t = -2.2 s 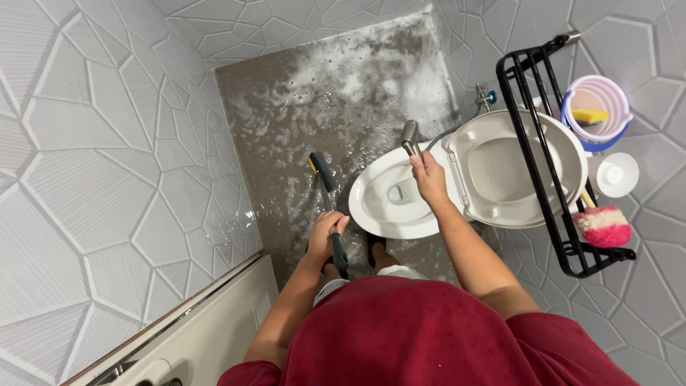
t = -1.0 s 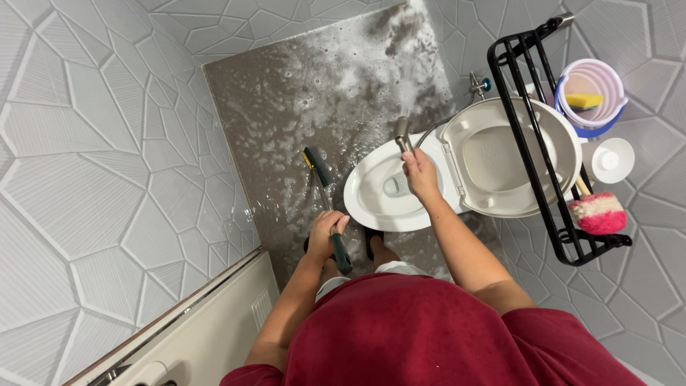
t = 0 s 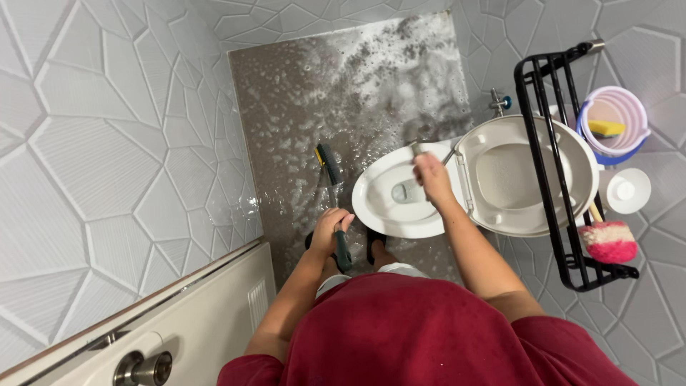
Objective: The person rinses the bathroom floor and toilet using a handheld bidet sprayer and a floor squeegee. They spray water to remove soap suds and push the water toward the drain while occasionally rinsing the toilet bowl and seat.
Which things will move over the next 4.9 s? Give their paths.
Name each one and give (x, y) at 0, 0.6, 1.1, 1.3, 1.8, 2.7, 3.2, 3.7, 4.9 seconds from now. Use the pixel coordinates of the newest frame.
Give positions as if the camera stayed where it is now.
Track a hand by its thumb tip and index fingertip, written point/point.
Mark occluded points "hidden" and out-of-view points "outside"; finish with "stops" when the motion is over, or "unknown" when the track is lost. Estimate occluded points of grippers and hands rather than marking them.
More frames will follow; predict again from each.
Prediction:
metal handheld bidet sprayer: (418, 152) (412, 146) (425, 135) (411, 145) (384, 180) (359, 174) (418, 148) (378, 196) (427, 293)
long-handled green and yellow floor squeegee: (333, 197) (333, 198) (335, 196) (335, 195) (335, 194) (334, 193) (336, 194) (341, 202) (383, 344)
left hand: (352, 216)/(349, 218) (355, 217)/(353, 219) (358, 216)/(355, 218) (357, 215)/(354, 218) (356, 212)/(354, 213) (356, 214)/(353, 214) (359, 213)/(355, 215) (358, 209)/(354, 213) (393, 346)/(391, 349)
right hand: (417, 161)/(412, 169) (419, 160)/(420, 169) (428, 149)/(428, 158) (416, 160)/(419, 163) (390, 187)/(388, 173) (367, 182)/(368, 170) (416, 164)/(412, 171) (395, 199)/(397, 205) (447, 299)/(449, 293)

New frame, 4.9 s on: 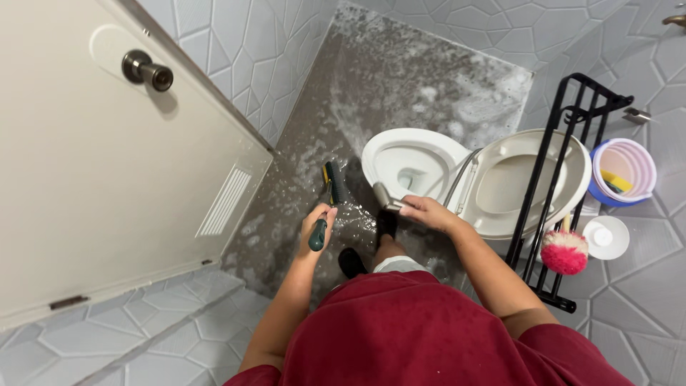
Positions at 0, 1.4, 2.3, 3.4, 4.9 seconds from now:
metal handheld bidet sprayer: (387, 200) (390, 181) (392, 153) (394, 108) (428, 67)
long-handled green and yellow floor squeegee: (328, 204) (342, 202) (364, 94) (393, 78) (447, 42)
left hand: (335, 209)/(332, 215) (353, 207)/(351, 214) (364, 114)/(364, 117) (360, 106)/(360, 100) (422, 50)/(413, 58)
right hand: (401, 212)/(404, 214) (403, 190)/(405, 195) (396, 166)/(395, 172) (394, 115)/(393, 122) (425, 72)/(421, 81)

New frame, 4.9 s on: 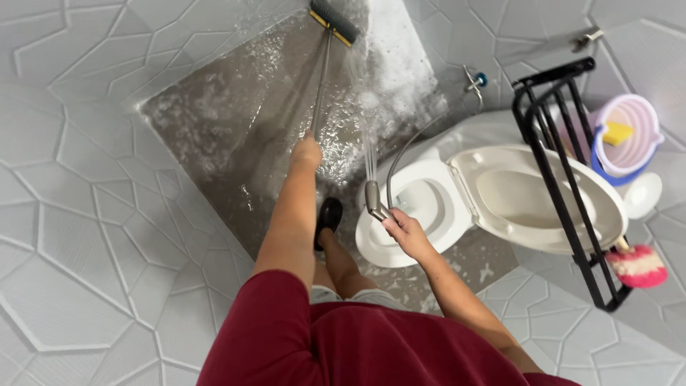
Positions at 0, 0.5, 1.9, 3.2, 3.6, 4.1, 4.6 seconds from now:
metal handheld bidet sprayer: (374, 205) (400, 202) (347, 174) (366, 242) (386, 252) (320, 315) (296, 291)
long-handled green and yellow floor squeegee: (319, 94) (357, 177) (308, 137) (289, 181) (291, 191) (301, 198) (296, 194)
left hand: (310, 133)/(308, 141) (316, 210)/(317, 199) (243, 141)/(257, 129) (230, 135)/(254, 140) (248, 145)/(271, 150) (258, 141)/(279, 146) (254, 141)/(276, 147)
right hand: (384, 222)/(385, 225) (404, 219)/(401, 219) (342, 190)/(332, 199) (347, 243)/(346, 238) (365, 250)/(362, 244) (311, 302)/(313, 289) (290, 283)/(291, 268)

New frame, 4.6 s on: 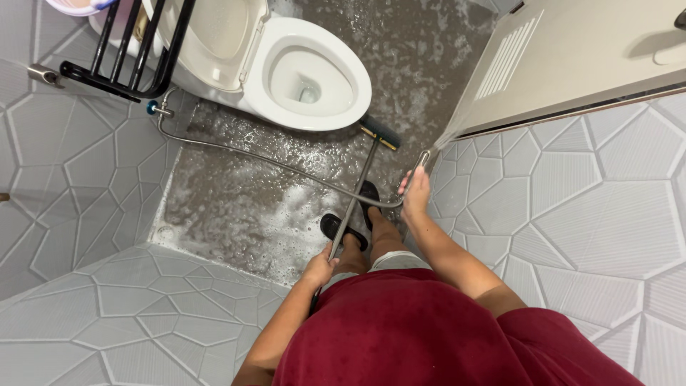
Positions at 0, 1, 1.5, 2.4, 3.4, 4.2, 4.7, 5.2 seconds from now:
metal handheld bidet sprayer: (426, 159) (415, 167) (359, 178) (296, 181) (329, 186) (344, 173) (295, 169) (263, 193)
long-handled green and yellow floor squeegee: (353, 203) (360, 201) (335, 220) (235, 185) (332, 236) (304, 253) (270, 244) (243, 231)
left hand: (336, 259)/(329, 239) (341, 260)/(334, 240) (331, 272)/(325, 256) (266, 216)/(255, 212) (331, 299)/(322, 279) (303, 289)/(294, 278) (306, 295)/(295, 289) (253, 260)/(245, 252)
right hand: (421, 168)/(410, 173) (409, 180)/(403, 185) (371, 184)/(364, 197) (310, 187)/(314, 197) (340, 193)/(341, 205) (350, 173)/(352, 189) (302, 170)/(307, 184) (274, 197)/(278, 209)

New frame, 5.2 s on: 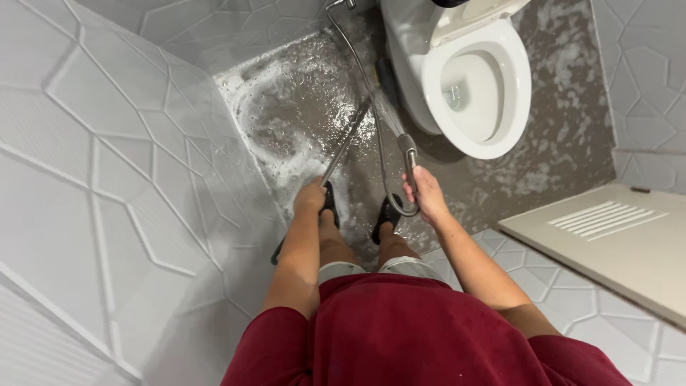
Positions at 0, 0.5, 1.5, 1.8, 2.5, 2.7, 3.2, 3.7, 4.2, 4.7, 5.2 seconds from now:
metal handheld bidet sprayer: (409, 154) (360, 153) (412, 193) (460, 220) (525, 221) (509, 218) (398, 186) (352, 179) (410, 153) (551, 132) (548, 179)
long-handled green and yellow floor squeegee: (337, 158) (271, 163) (324, 186) (383, 214) (499, 197) (484, 191) (351, 171) (311, 143) (330, 156) (360, 158) (363, 164)
left hand: (324, 187)/(320, 174) (277, 206)/(267, 195) (283, 233)/(284, 216) (330, 244)/(337, 228) (462, 216)/(467, 203) (442, 208)/(447, 197) (298, 201)/(303, 186) (295, 189)/(289, 178) (323, 200)/(321, 191) (353, 178)/(352, 174) (362, 179)/(360, 182)
right hand: (417, 166)/(406, 176) (367, 164)/(357, 175) (414, 204)/(397, 208) (455, 230)/(439, 225) (513, 228)/(499, 222) (506, 223)/(491, 217) (400, 195)/(385, 201) (367, 185)/(368, 198) (422, 167)/(417, 179) (542, 154)/(517, 153) (534, 195)/(514, 190)

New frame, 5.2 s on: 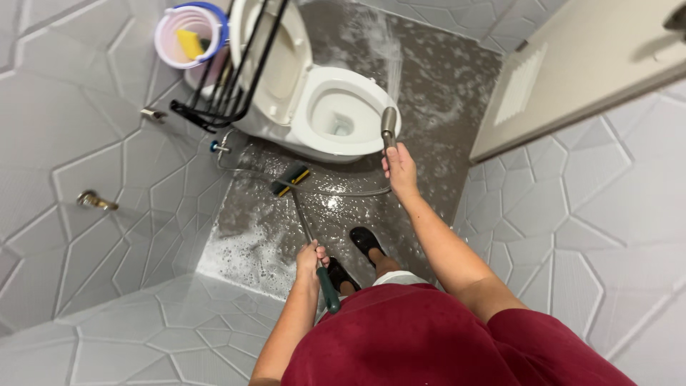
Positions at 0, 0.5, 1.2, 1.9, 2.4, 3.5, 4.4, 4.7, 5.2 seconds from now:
metal handheld bidet sprayer: (388, 131) (447, 162) (330, 221) (260, 247) (255, 285) (290, 297) (301, 222) (303, 228) (326, 257)
long-handled green and yellow floor squeegee: (305, 231) (309, 234) (291, 255) (311, 269) (290, 289) (332, 278) (299, 246) (266, 271) (376, 317)
left hand: (315, 240)/(315, 243) (316, 246)/(314, 249) (305, 262)/(303, 261) (330, 283)/(326, 276) (314, 298)/(307, 290) (354, 293)/(345, 283) (320, 255)/(317, 251) (290, 269)/(291, 267) (398, 327)/(388, 317)
right hand: (391, 147)/(384, 154) (442, 179)/(432, 184) (342, 223)/(345, 238) (271, 243)/(284, 250) (268, 279)/(281, 279) (299, 292)/(311, 282) (315, 225)/(323, 228) (317, 229)/(325, 232) (338, 248)/(351, 246)

